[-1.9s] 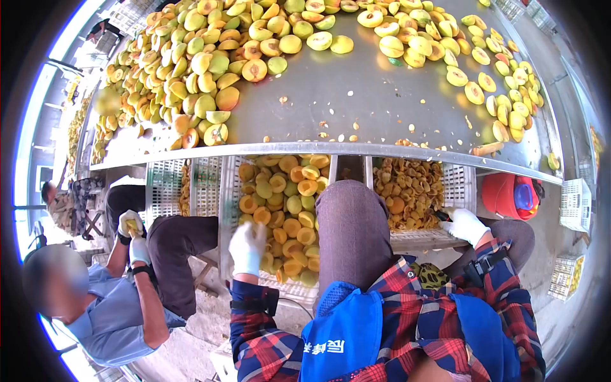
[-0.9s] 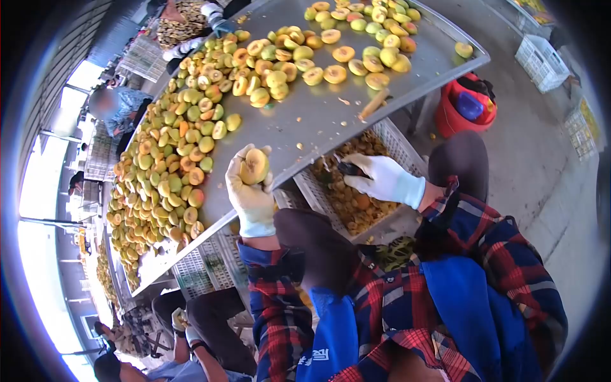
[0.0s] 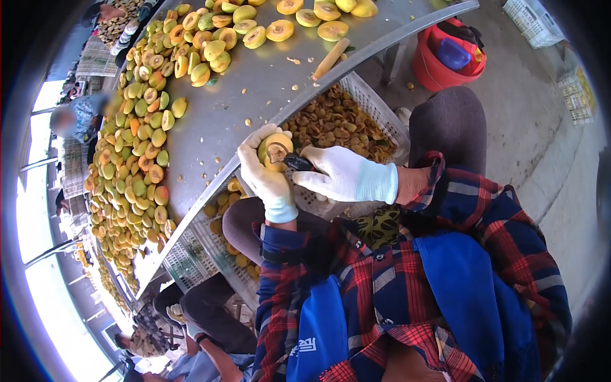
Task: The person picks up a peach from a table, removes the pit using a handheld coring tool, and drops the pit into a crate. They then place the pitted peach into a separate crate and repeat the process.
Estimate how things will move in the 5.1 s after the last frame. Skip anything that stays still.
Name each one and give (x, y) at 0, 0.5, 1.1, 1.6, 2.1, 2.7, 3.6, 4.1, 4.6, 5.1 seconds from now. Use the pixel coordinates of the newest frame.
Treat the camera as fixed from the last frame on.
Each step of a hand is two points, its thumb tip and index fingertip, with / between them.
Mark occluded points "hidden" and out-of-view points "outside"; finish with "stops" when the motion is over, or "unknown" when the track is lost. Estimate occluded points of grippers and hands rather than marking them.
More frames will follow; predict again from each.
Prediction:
black-handled coring tool: (297, 162) (300, 169) (305, 164) (303, 164) (307, 170) (311, 174) (309, 172) (309, 172) (322, 156) (324, 168)
yellow-green peach half: (275, 152) (276, 158) (283, 163) (281, 162) (286, 164) (292, 166) (288, 155) (292, 155) (217, 196) hidden
left hand: (242, 145)/(270, 130) (269, 144)/(266, 141) (252, 142)/(279, 141) (260, 144)/(274, 144) (278, 145)/(277, 148) (275, 135)/(290, 145) (251, 137)/(291, 137) (248, 135)/(296, 134) (199, 193)/(205, 181) (183, 110)/(173, 111)
right hand: (297, 181)/(310, 171) (304, 192)/(313, 187) (315, 179)/(319, 164) (312, 177)/(318, 163) (312, 186)/(320, 175) (310, 192)/(325, 194) (309, 192)/(319, 201) (315, 190)/(331, 208) (336, 166)/(341, 155) (336, 173)/(339, 161)

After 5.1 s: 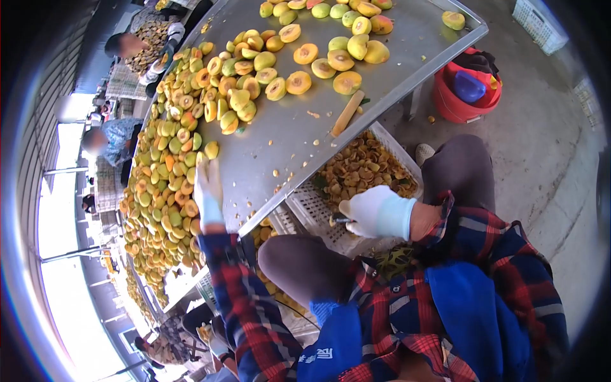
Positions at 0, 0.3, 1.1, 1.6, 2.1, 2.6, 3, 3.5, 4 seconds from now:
black-handled coring tool: (342, 221) (338, 219) (309, 201) (312, 207) (311, 215) (314, 215) (312, 225) (325, 215) (318, 198)
yellow peach half: (229, 122) (227, 116) (278, 192) (293, 198) (292, 202) (289, 201) (298, 210) (247, 253) hidden
left hand: (215, 162)/(206, 160) (236, 114)/(223, 115) (254, 186)/(275, 167) (272, 187)/(286, 176) (265, 187)/(289, 185) (261, 185)/(286, 181) (261, 194)/(295, 190) (223, 233)/(231, 233) (282, 158)/(267, 153)
right hand: (351, 226)/(355, 214) (349, 223)/(352, 214) (314, 216)/(319, 198) (316, 221)/(319, 208) (313, 232)/(329, 238) (317, 228)/(314, 210) (315, 237)/(327, 254) (321, 227)/(329, 239) (317, 212)/(327, 205)

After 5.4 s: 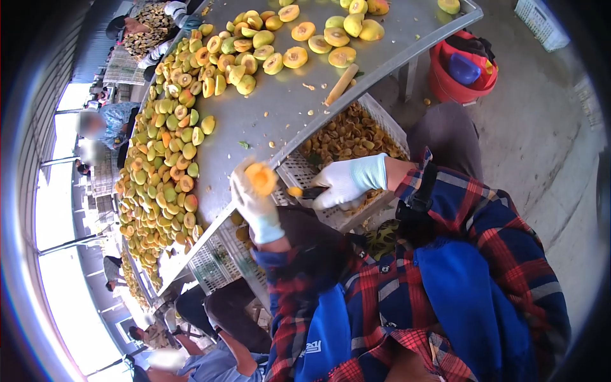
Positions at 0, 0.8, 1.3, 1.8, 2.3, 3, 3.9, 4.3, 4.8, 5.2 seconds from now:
black-handled coring tool: (311, 192) (332, 175) (300, 146) (299, 157) (299, 166) (307, 171) (311, 172) (315, 175) (317, 177) (318, 183)
yellow peach half: (246, 84) (245, 81) (257, 126) (277, 152) (277, 151) (286, 154) (289, 158) (292, 161) (294, 165) (294, 175)
left hand: (241, 172)/(250, 163) (258, 80)/(238, 83) (234, 126)/(258, 111) (249, 154)/(264, 132) (249, 149)/(267, 133) (254, 143)/(282, 138) (252, 144)/(288, 143) (258, 143)/(294, 144) (256, 147)/(296, 148) (254, 160)/(290, 157)
right hand: (319, 205)/(328, 199) (352, 169)/(349, 168) (310, 155)/(319, 143) (306, 165)/(313, 152) (307, 170)/(310, 157) (306, 186)/(314, 186) (308, 194)/(321, 199) (310, 198)/(322, 203) (311, 200)/(321, 212) (315, 213)/(328, 219)

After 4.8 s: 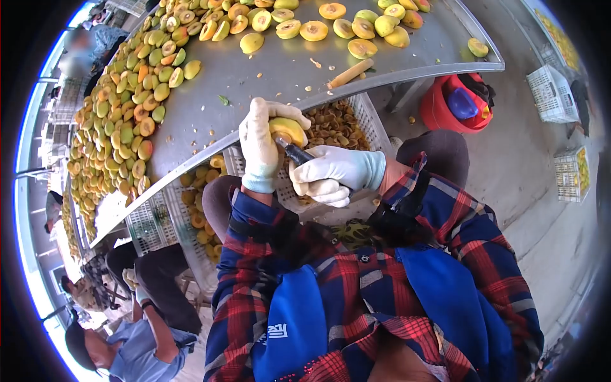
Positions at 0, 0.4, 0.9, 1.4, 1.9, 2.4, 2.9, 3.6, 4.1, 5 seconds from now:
black-handled coring tool: (299, 156) (297, 162) (344, 161) (379, 63) (364, 62) (399, 68) stops
wooden-handled coring tool: (350, 74) (350, 74) (350, 74) (350, 74) (350, 74) (337, 84) (324, 74) (291, 50) (251, 162) (269, 151)
yellow peach half: (287, 134) (284, 145) (175, 204) hidden hidden hidden hidden hidden hidden hidden
large yellow peach half: (385, 26) (385, 26) (385, 26) (385, 26) (385, 26) (385, 26) (380, 17) (195, 103) (228, 173) (245, 154)
left hand: (255, 100)/(295, 117) (248, 113)/(287, 124) (163, 203)/(165, 193) (200, 179)/(200, 173) (299, 120)/(294, 112) (397, 21)/(378, 3) (387, 28)/(378, 12) (160, 105)/(196, 76) (203, 176)/(221, 150) (212, 149)/(248, 136)
right hand: (296, 177)/(302, 193) (295, 192)/(307, 202) (355, 174)/(358, 167) (405, 66)/(407, 66) (382, 69)/(388, 69) (341, 69)/(339, 67) (335, 63)/(328, 58) (293, 74)/(296, 68) (251, 166)/(243, 157) (271, 165)/(279, 151)

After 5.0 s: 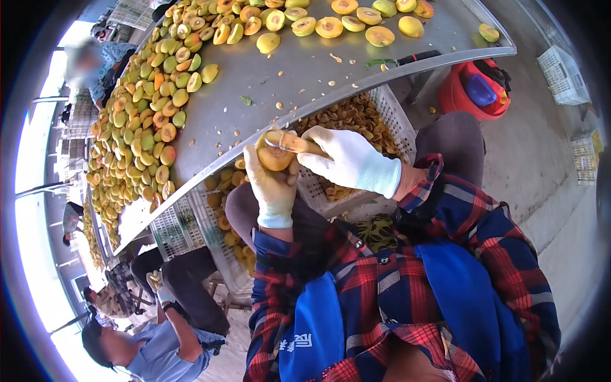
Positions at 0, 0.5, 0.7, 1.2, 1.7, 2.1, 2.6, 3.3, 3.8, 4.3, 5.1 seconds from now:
wooden-handled coring tool: (301, 145) (303, 155) (299, 147) (301, 154) (311, 162) (308, 162) (300, 170) (307, 166) (305, 173) (289, 193) (307, 176)
large yellow peach half: (275, 151) (266, 154) (274, 154) (279, 153) (286, 164) (283, 159) (276, 159) (283, 155) (296, 152) (293, 151) (255, 156)
left hand: (241, 147)/(276, 132) (230, 152)/(269, 138) (236, 150)/(276, 138) (244, 149)/(281, 143) (262, 144)/(290, 148) (255, 144)/(289, 143) (247, 155)/(263, 142) (262, 146)/(278, 138) (279, 143)/(292, 138) (277, 148)/(282, 143) (215, 166)/(242, 141)
right hand: (304, 159)/(310, 145) (311, 164)/(318, 151) (304, 159)/(312, 146) (307, 166)/(316, 154) (319, 182)/(329, 176) (312, 184)/(317, 195) (304, 194)/(313, 201) (312, 190)/(322, 195) (313, 193)/(325, 207) (305, 201)/(309, 217) (305, 197)/(303, 195)

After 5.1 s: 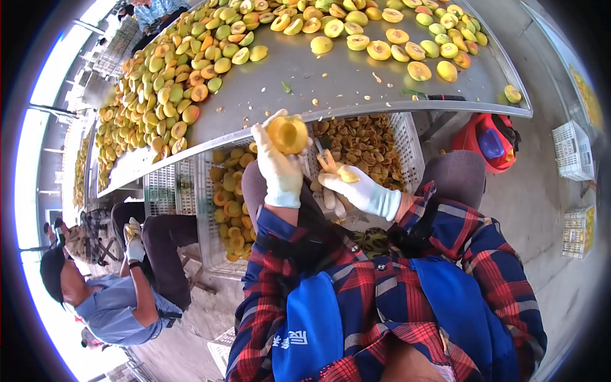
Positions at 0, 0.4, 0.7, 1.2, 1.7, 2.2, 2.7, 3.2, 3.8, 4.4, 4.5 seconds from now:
wooden-handled coring tool: (329, 164) (348, 160) (351, 136) (368, 111) (341, 126) (340, 138) (341, 146) (325, 151) (356, 154) (360, 163) (359, 162)
large yellow peach half: (287, 134) (241, 206) hidden hidden hidden hidden hidden hidden hidden hidden hidden
yellow peach half: (322, 45) (322, 45) (322, 45) (315, 53) (319, 107) (317, 120) (330, 127) (320, 119) (237, 183) hidden hidden
left hand: (251, 128)/(281, 116) (204, 166)/(212, 170) (296, 73)/(288, 58) (322, 50)/(316, 49) (294, 91)/(324, 90) (295, 100)/(314, 105) (318, 101)/(335, 115) (300, 97)/(331, 104) (218, 145)/(218, 144) (361, 44)/(350, 28) (366, 50)/(353, 37)
right hand: (322, 182)/(319, 182) (339, 159)/(329, 173) (344, 143)/(334, 159) (360, 119)/(351, 122) (340, 142)/(342, 132) (336, 152)/(338, 164) (340, 161)/(344, 181) (324, 165)/(328, 154) (368, 167)/(370, 161) (376, 177)/(373, 174) (376, 177)/(373, 174)

